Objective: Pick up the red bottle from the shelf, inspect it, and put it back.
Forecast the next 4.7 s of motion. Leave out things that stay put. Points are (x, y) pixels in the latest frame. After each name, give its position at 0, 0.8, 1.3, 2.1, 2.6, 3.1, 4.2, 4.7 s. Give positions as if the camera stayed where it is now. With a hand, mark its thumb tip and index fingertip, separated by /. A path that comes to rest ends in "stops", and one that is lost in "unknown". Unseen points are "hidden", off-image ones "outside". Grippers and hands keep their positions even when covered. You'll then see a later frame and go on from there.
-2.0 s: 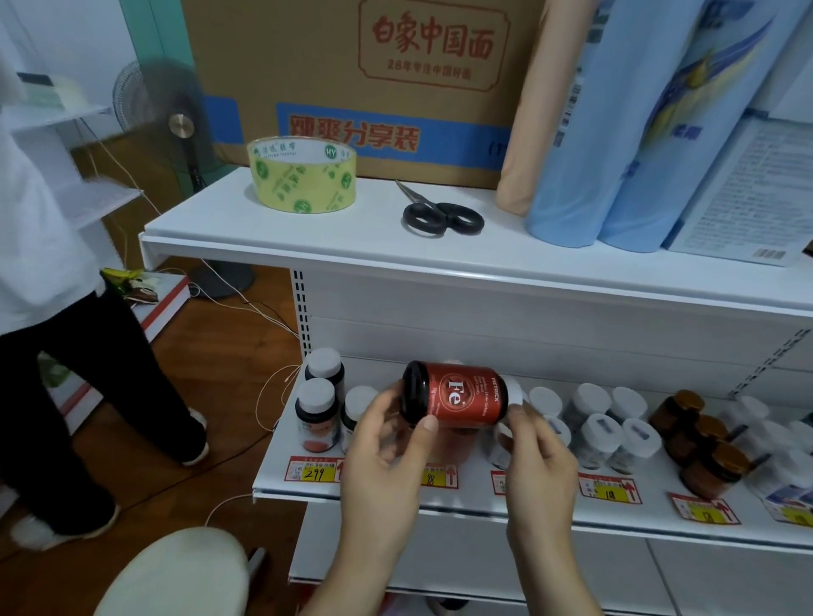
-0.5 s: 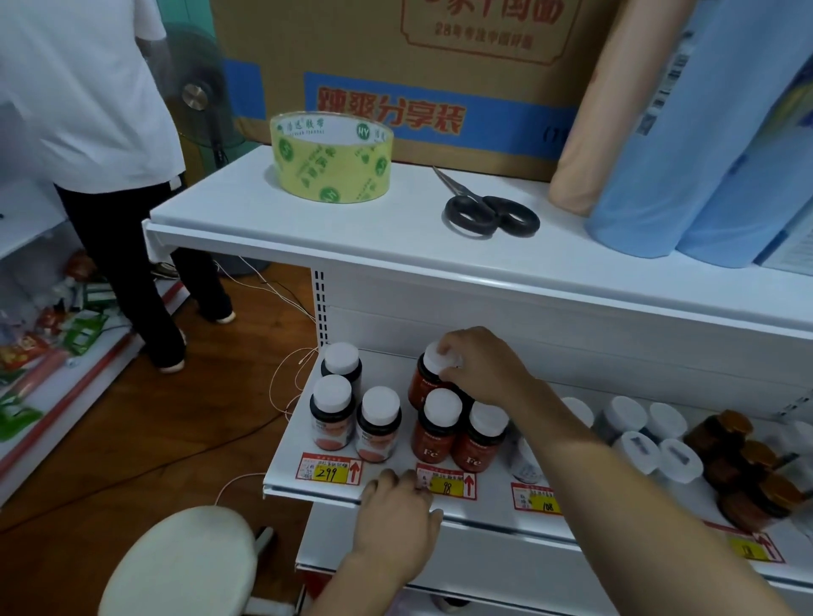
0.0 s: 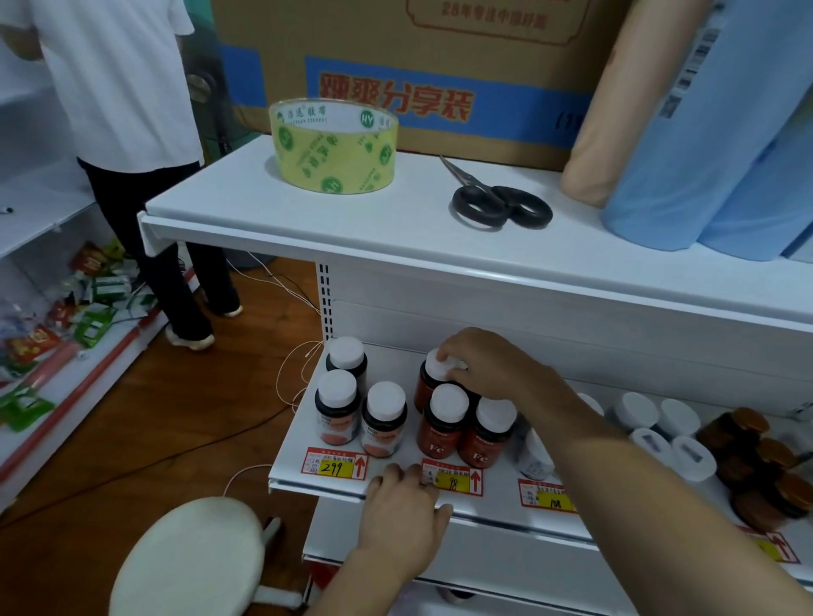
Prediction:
red Fe bottle with white cap: (433, 380) (451, 390) stops
red Fe bottle with white cap: hidden (474, 380) (509, 360) (529, 426) (513, 426) (500, 414) (490, 407) (498, 398)
left hand: (447, 502)/(427, 490) (436, 502)/(430, 480) (452, 445)/(452, 436) (482, 456)/(472, 436) (450, 439)/(456, 440) (438, 429)/(441, 421) (438, 427)/(442, 415) (445, 420)/(443, 401)
right hand: (452, 371)/(439, 355) (476, 379)/(477, 358) (534, 346)/(535, 325) (600, 432)/(591, 404) (582, 440)/(585, 408) (563, 432)/(566, 398) (557, 422)/(557, 389) (570, 413)/(563, 384)

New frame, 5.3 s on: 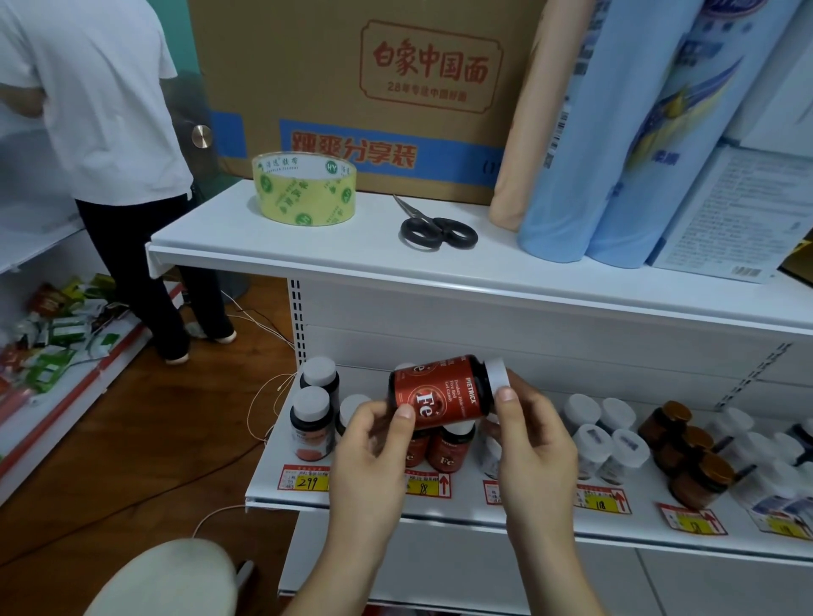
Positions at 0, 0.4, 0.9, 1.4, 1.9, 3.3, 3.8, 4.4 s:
red Fe bottle with white cap: (446, 390) (450, 390) (454, 390) (458, 390) (460, 387) (479, 361) (454, 381) (445, 388)
left hand: (408, 405)/(407, 405) (409, 406)/(420, 409) (414, 402)/(426, 399) (425, 402)/(437, 402) (442, 412)/(419, 382) (463, 493)/(442, 455) (450, 524)/(432, 486) (451, 514)/(431, 493)
right hand: (506, 389)/(499, 373) (491, 398)/(502, 374) (485, 402)/(506, 376) (486, 401)/(505, 374) (512, 404)/(503, 396) (497, 352)/(503, 330) (460, 380)/(459, 366) (450, 386)/(448, 375)

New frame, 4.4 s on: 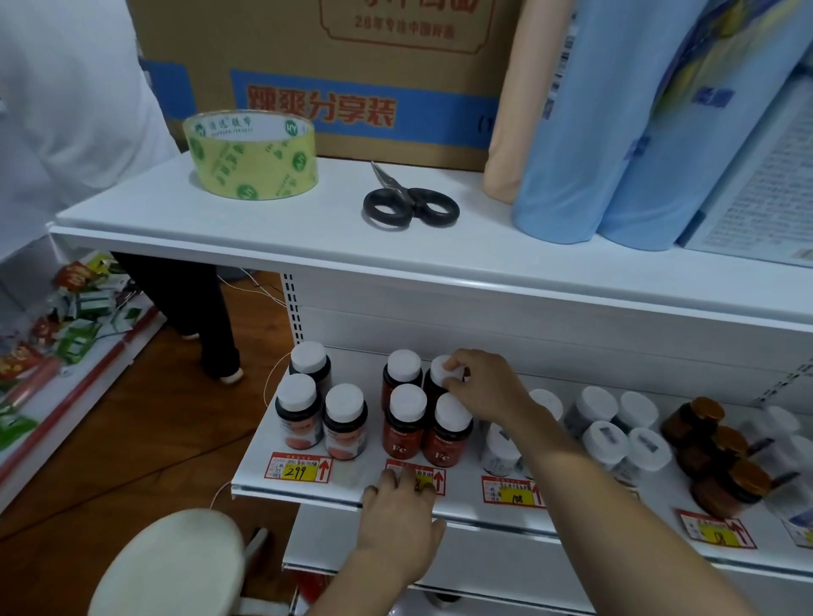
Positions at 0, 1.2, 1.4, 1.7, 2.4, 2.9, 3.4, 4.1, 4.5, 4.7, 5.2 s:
small white supplement bottle: (499, 448) (505, 448) (510, 447) (550, 444) (594, 474) (579, 473) (563, 467) (556, 459) (547, 453) (547, 450) (548, 441)
left hand: (442, 514)/(424, 488) (506, 528)/(483, 498) (496, 515)/(483, 482) (521, 480)/(522, 464) (561, 515)/(540, 474) (547, 511)/(524, 462) (529, 501)/(504, 453) (515, 485)/(507, 459) (512, 476)/(501, 457) (513, 474)/(506, 449) (509, 461)/(504, 449)
right hand: (447, 376)/(448, 363) (509, 457)/(511, 441) (508, 448)/(507, 426) (565, 430)/(568, 417) (640, 483)/(632, 450) (626, 481)/(614, 451) (610, 473)/(600, 442) (600, 476)/(585, 424) (588, 470)/(574, 416) (578, 463)/(576, 416) (590, 453)/(580, 409)

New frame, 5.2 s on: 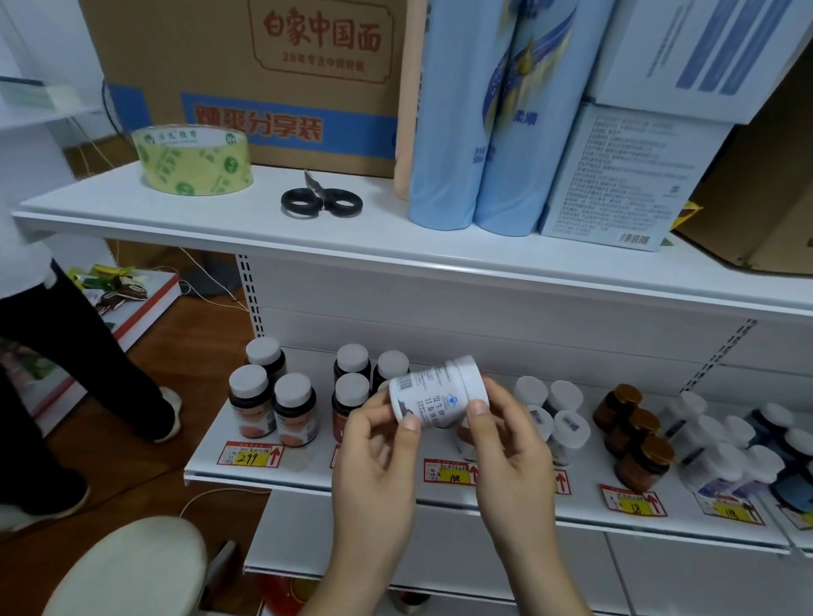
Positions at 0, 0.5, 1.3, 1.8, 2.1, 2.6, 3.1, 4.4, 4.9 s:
small white supplement bottle: (438, 394) (433, 390) (445, 390) (456, 389) (462, 396) (458, 411) (449, 413) stops
small white supplement bottle: (466, 445) (466, 445) (466, 445) (466, 445) (466, 445) (466, 445) hidden (473, 433) (495, 416)
left hand: (410, 414)/(409, 406) (409, 408)/(404, 399) (413, 412)/(426, 405) (454, 417)/(420, 368) (452, 430)/(418, 364) (459, 459)/(435, 418) (448, 473)/(435, 438) (440, 492)/(435, 472) (471, 444)/(477, 437)
right hand: (476, 405)/(473, 372) (468, 405)/(470, 377) (472, 410)/(478, 385) (497, 413)/(475, 399) (505, 413)/(482, 404) (474, 406)/(474, 389) (449, 421)/(450, 404) (480, 451)/(479, 425) (510, 409)/(512, 386)

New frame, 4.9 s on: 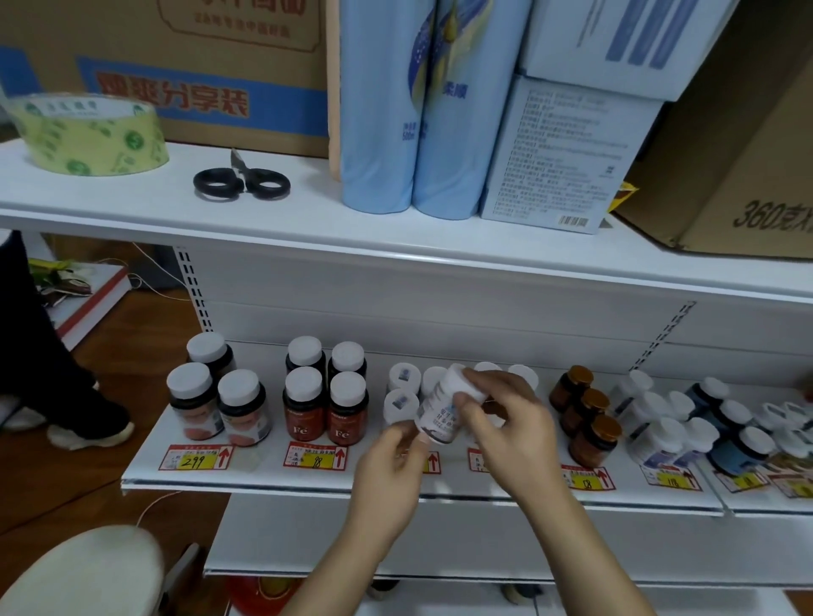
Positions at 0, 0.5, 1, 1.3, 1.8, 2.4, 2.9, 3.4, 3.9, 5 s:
small white supplement bottle: (447, 404) (455, 401) (458, 409) (439, 402) (415, 407) (431, 401) (439, 403) (431, 405) stops
left hand: (424, 434)/(430, 426) (428, 432)/(423, 414) (436, 443)/(425, 422) (418, 435)/(408, 414) (386, 439)/(384, 422) (407, 431)/(401, 412) (412, 431)/(405, 412) (408, 432)/(405, 426) (391, 433)/(415, 431) (444, 434)/(395, 390)
right hand: (461, 396)/(463, 373) (496, 405)/(489, 383) (497, 414)/(495, 385) (474, 409)/(471, 378) (455, 418)/(452, 386) (479, 409)/(474, 387) (485, 409)/(479, 384) (476, 412)/(468, 384) (437, 433)/(482, 380) (475, 418)/(451, 417)

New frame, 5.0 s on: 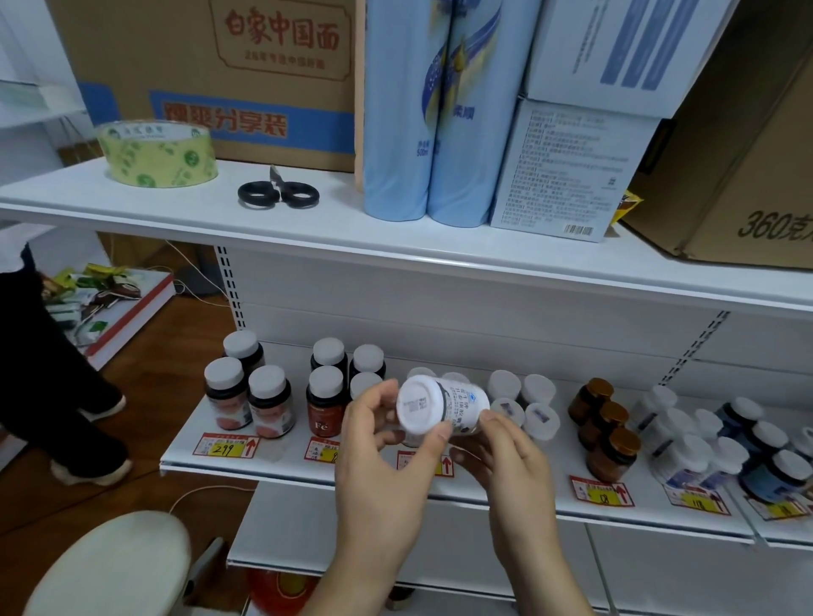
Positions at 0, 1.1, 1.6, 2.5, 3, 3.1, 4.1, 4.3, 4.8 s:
small white supplement bottle: (442, 405) (452, 424) (448, 426) (450, 435) stops
small white supplement bottle: (420, 373) (420, 373) (420, 373) (419, 378) (422, 363) (426, 350) (458, 390) (455, 396) (445, 400)
left hand: (449, 426)/(405, 382) (437, 486)/(426, 460) (421, 486)/(415, 474) (419, 476)/(410, 464) (420, 476)/(414, 455) (415, 465)/(415, 447) (428, 424)/(420, 402) (428, 419)/(415, 400) (412, 424)/(410, 404)
right hand: (483, 417)/(459, 414) (462, 431)/(459, 411) (455, 421)/(452, 402) (430, 386)/(423, 378) (434, 365)/(426, 355) (438, 356)/(432, 341) (491, 407)/(486, 383) (489, 401)/(488, 380) (485, 403)/(472, 367)

